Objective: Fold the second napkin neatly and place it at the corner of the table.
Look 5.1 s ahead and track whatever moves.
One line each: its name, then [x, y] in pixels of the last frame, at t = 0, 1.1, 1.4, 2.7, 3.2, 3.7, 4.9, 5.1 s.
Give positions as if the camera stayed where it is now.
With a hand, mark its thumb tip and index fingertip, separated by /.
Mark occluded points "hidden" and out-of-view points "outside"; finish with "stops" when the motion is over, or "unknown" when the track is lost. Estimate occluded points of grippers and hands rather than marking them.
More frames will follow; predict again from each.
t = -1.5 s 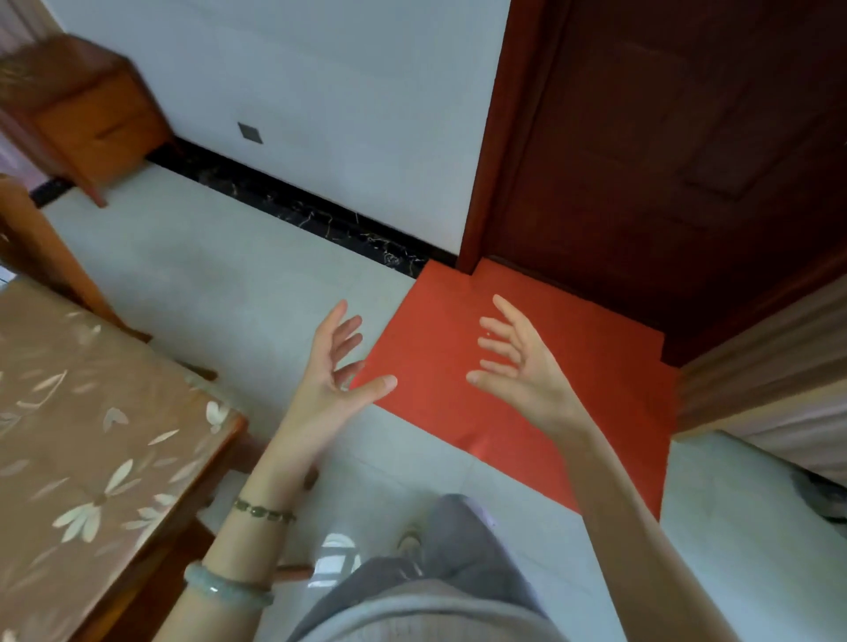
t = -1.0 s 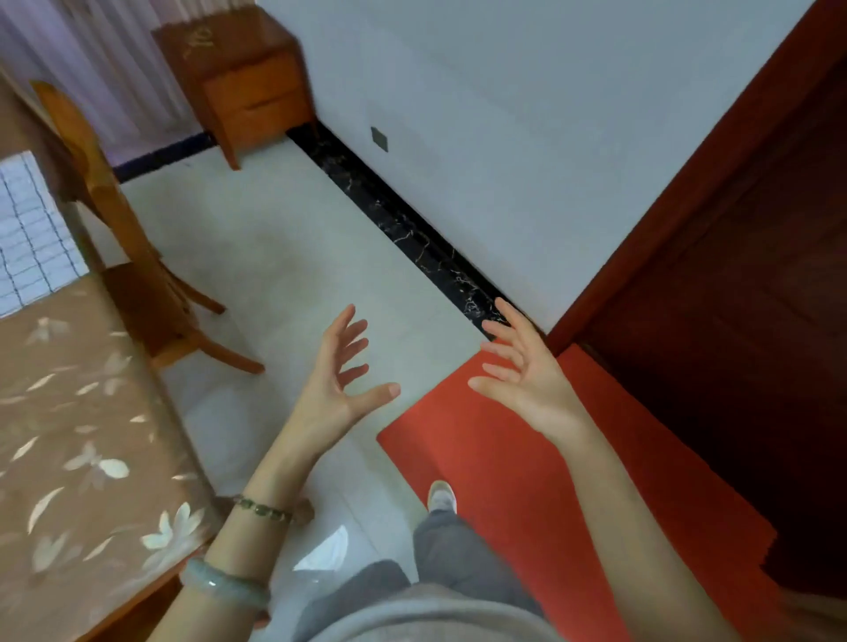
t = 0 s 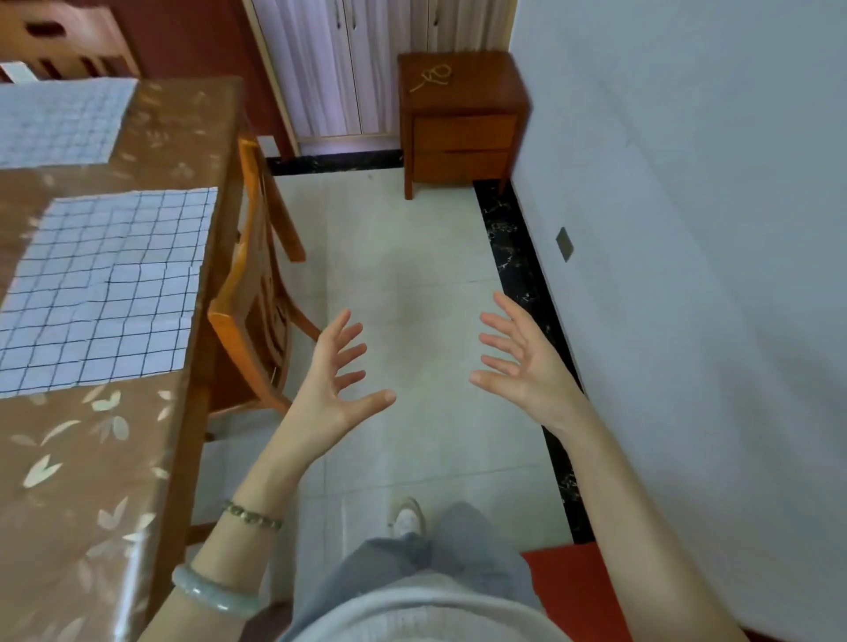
white grid-patterned cloth napkin: [109, 285] [109, 285] [109, 285] [109, 285] [137, 297] [128, 293] [140, 287] [141, 286]
left hand: [396, 393]/[350, 309] [312, 151]/[232, 145] [209, 145]/[124, 152] [34, 272]/outside outside outside [125, 376]/[123, 363] [134, 343]/[126, 358]
right hand: [470, 379]/[492, 298] [332, 129]/[303, 81] [238, 116]/[195, 68] [67, 180]/[21, 174] [64, 201]/[51, 211] [51, 203]/[51, 204] [168, 186]/[171, 197] [168, 184]/[164, 197]

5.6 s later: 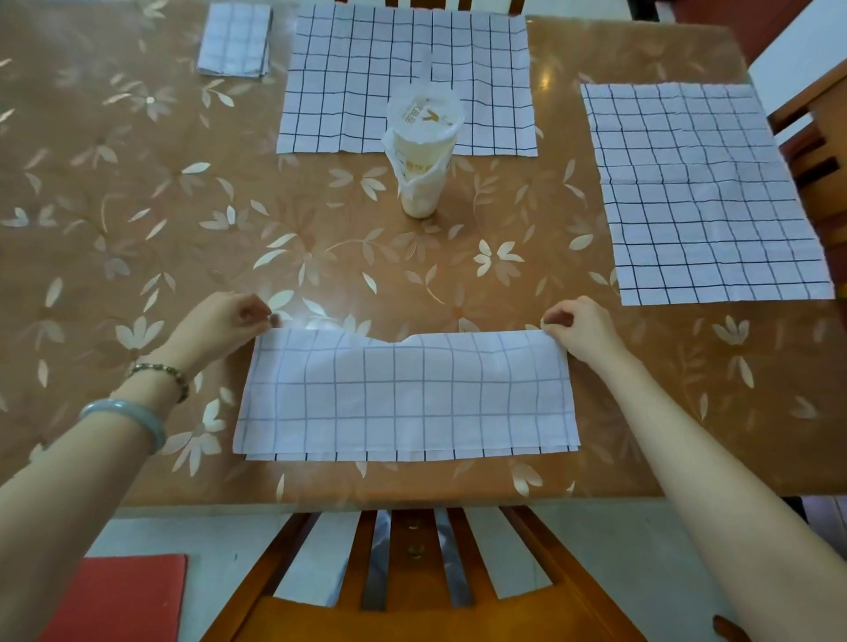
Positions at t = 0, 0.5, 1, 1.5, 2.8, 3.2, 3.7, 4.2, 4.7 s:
white grid-patterned cloth napkin: [409, 396] [408, 384] [407, 388] [408, 387] [406, 387] [404, 387] [406, 386] [369, 380] [369, 379]
left hand: [269, 324]/[266, 319] [262, 330]/[253, 331] [367, 357]/[360, 321] [330, 356]/[302, 323] [293, 356]/[248, 334] [292, 371]/[244, 359] [276, 377]/[256, 356] [219, 369]/[210, 333] [254, 374]/[250, 302]
right hand: [546, 326]/[542, 322] [558, 325]/[557, 332] [444, 341]/[443, 309] [477, 355]/[496, 322] [490, 349]/[505, 317] [415, 378]/[417, 343] [414, 385]/[416, 341] [376, 385]/[380, 337] [373, 412]/[379, 332]

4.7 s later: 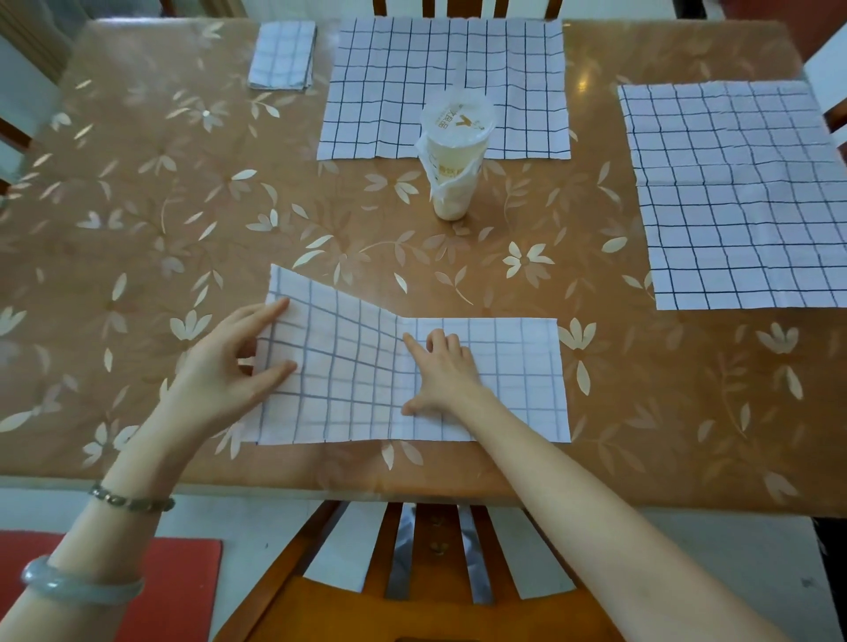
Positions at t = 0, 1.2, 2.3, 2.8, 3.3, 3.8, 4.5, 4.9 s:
white grid-patterned cloth napkin: [397, 375] [478, 377] stops
left hand: [292, 364]/[290, 296] [545, 394]/[554, 333] [448, 369]/[418, 332] [460, 366]/[427, 325] [452, 379]/[420, 336] [496, 406]/[460, 362] [488, 376]/[451, 334] [441, 364]/[400, 319]
right hand: [400, 407]/[408, 331] [576, 367]/[551, 350] [460, 351]/[455, 319] [506, 350]/[520, 317] [507, 351]/[520, 317] [507, 351]/[521, 316] [506, 351]/[521, 315] [506, 352]/[512, 314]

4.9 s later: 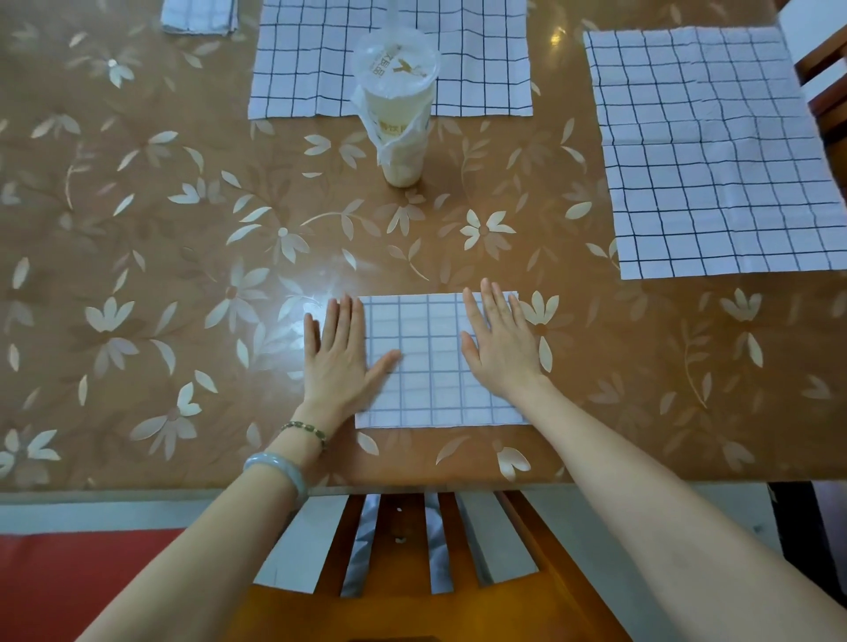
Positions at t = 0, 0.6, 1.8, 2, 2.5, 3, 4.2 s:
white grid-patterned cloth napkin: [435, 360] [437, 360] [375, 375] [377, 375] [411, 379] [419, 371] [421, 377]
left hand: [395, 346]/[351, 299] [390, 369]/[350, 326] [304, 385]/[307, 336] [311, 395]/[307, 330] [381, 405]/[381, 324] [460, 391]/[459, 332] [405, 379]/[382, 334]
right hand: [465, 330]/[472, 289] [442, 363]/[440, 330] [369, 392]/[374, 335] [371, 397]/[375, 333] [392, 380]/[399, 317] [470, 351]/[441, 331] [436, 352]/[453, 305]

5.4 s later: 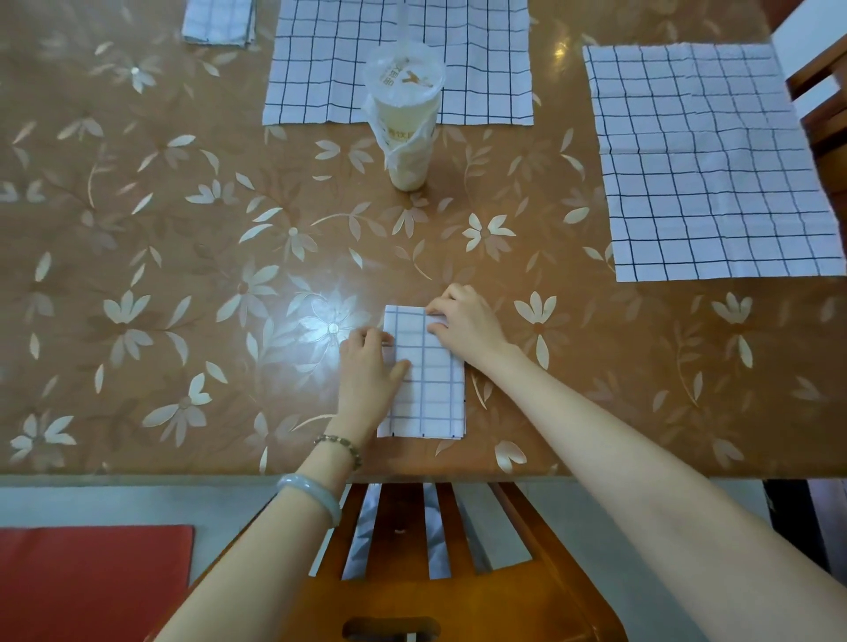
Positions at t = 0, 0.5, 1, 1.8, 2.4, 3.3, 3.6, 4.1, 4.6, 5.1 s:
white grid-patterned cloth napkin: [422, 372] [423, 374] [423, 351] [683, 625] outside outside outside outside outside outside
left hand: [402, 364]/[389, 348] [406, 362]/[420, 359] [383, 402]/[379, 401] [613, 552]/[599, 540] outside outside outside outside outside outside
right hand: [432, 321]/[430, 310] [431, 325]/[420, 318] [463, 309]/[463, 308] outside outside outside outside outside outside outside

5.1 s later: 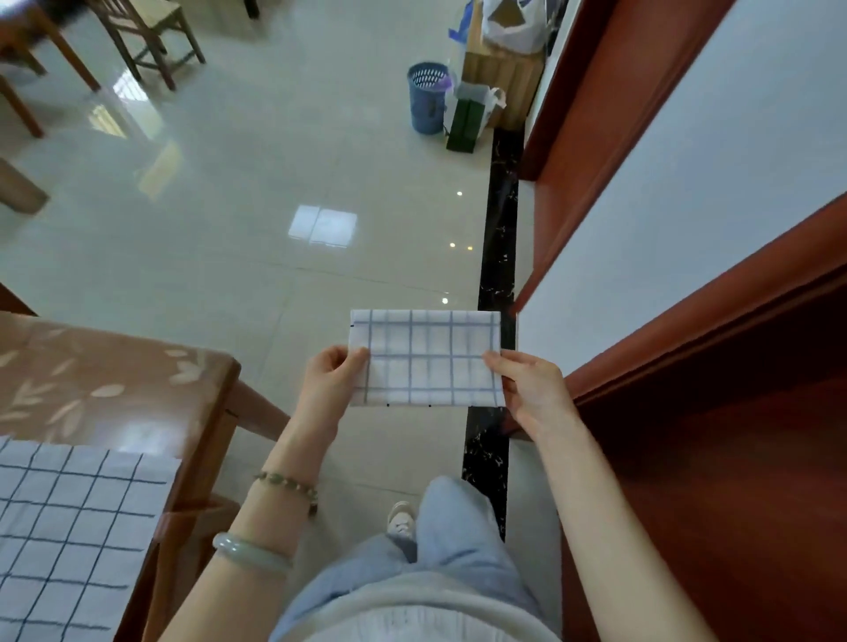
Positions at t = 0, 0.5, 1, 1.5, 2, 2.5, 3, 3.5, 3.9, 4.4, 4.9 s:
white grid-patterned cloth napkin: [425, 357] [367, 195] [255, 148] [107, 90] outside outside outside outside outside outside outside
left hand: [365, 349]/[365, 364] [320, 200]/[325, 213] [213, 168]/[223, 174] [64, 114]/[78, 116] outside outside outside outside outside outside outside
right hand: [480, 357]/[486, 354] [409, 181]/[409, 184] [286, 121]/[287, 130] [135, 62]/[138, 72] outside/[3, 51] outside outside outside outside outside outside

